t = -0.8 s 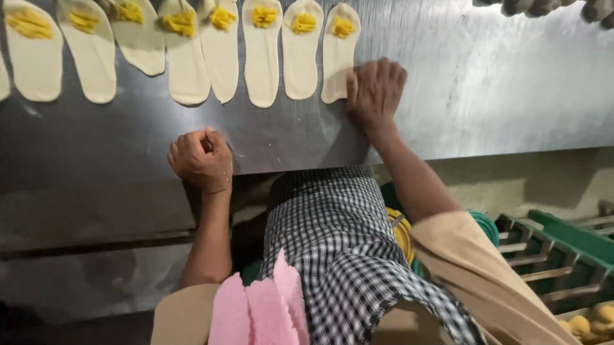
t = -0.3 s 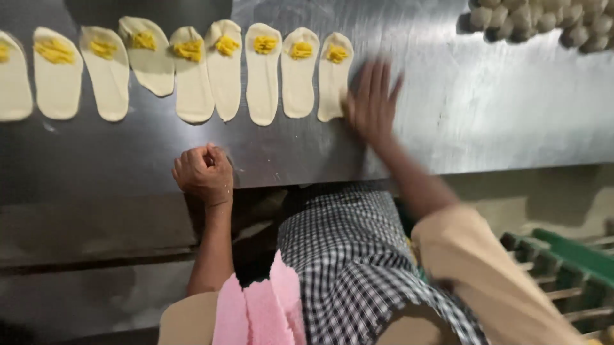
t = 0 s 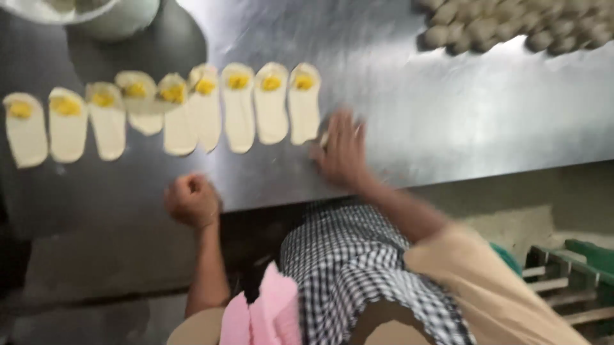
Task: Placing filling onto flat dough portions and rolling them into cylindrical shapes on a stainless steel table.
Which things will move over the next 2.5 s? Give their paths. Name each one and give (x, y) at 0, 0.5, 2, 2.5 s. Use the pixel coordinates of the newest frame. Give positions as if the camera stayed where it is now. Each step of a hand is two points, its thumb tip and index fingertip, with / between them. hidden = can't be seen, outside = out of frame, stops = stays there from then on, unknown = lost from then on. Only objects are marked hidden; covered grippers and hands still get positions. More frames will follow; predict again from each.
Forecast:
rolled filled dough cylinder: (339, 134) (548, 104) hidden hidden
flat dough strip with yellow filling: (304, 103) (304, 103) (294, 101) (283, 104)
left hand: (192, 176)/(192, 179) (173, 193)/(177, 198) (283, 76)/(294, 70) (273, 96)/(271, 81)
right hand: (318, 144)/(335, 113) (556, 102)/(557, 99) (312, 78)/(309, 74) (296, 90)/(298, 79)

